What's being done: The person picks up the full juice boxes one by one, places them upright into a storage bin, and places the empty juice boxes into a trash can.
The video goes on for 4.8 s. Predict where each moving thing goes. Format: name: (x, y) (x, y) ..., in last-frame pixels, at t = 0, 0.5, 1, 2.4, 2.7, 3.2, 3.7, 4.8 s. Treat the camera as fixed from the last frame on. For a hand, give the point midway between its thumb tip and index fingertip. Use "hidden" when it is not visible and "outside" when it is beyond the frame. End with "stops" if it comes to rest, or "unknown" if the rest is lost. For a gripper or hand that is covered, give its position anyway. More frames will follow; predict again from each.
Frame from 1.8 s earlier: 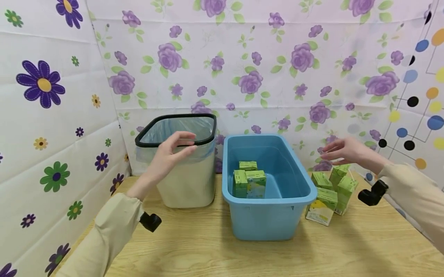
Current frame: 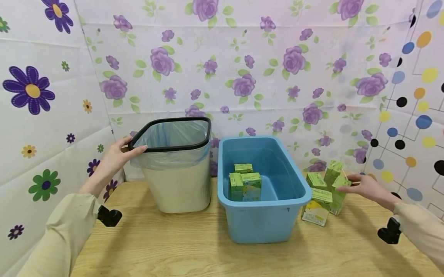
green juice box: (339, 195) (339, 195) (343, 190) (318, 138) (286, 130) (241, 119) (204, 112) hidden
right hand: (336, 181) (336, 182) (341, 175) (320, 123) (290, 115) (246, 104) (210, 100) (261, 124)

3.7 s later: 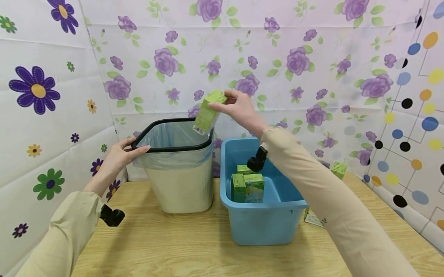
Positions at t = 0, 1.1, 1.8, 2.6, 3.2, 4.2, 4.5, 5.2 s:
green juice box: (313, 219) (313, 219) (313, 219) (313, 219) (324, 208) (338, 189) (342, 174) (325, 144)
right hand: (214, 100) (265, 125) (310, 160) (328, 191) (326, 195) (337, 171) (341, 157) (327, 128)

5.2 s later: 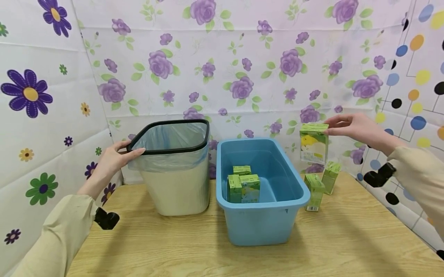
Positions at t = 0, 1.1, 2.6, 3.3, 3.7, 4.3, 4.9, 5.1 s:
green juice box: (314, 143) (238, 116) hidden hidden hidden hidden hidden hidden
right hand: (319, 128) (246, 103) (212, 122) (258, 124) (281, 134) (304, 150) (310, 168) (311, 171)

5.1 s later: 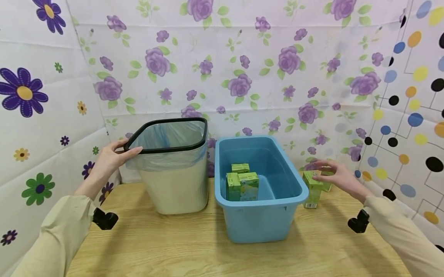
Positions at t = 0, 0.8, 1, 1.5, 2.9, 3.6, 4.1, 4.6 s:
green juice box: (313, 189) (314, 190) (313, 190) (312, 190) (322, 172) (301, 136) (260, 120) (209, 102)
right hand: (309, 169) (309, 175) (308, 175) (306, 176) (316, 153) (303, 120) (263, 103) (212, 89)

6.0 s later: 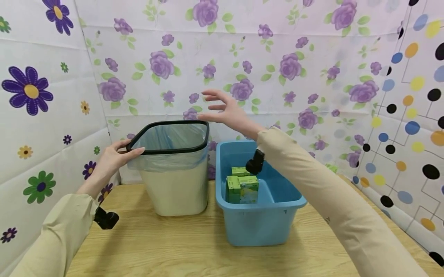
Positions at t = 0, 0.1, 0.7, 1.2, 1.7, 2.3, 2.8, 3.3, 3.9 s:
right hand: (200, 105) (209, 107) (249, 118) (281, 128) (308, 145) (327, 159) (327, 169) stops

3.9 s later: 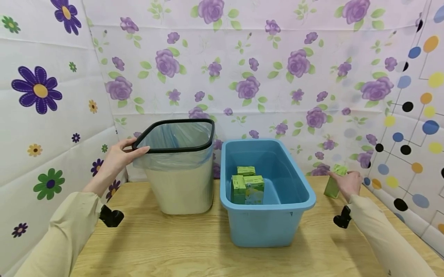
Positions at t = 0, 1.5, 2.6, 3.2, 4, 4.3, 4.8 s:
green juice box: (335, 182) (339, 167) (290, 125) (239, 114) (192, 119) (188, 145) hidden
right hand: (332, 170) (342, 159) (296, 115) (246, 105) (197, 110) (194, 107) (206, 113)

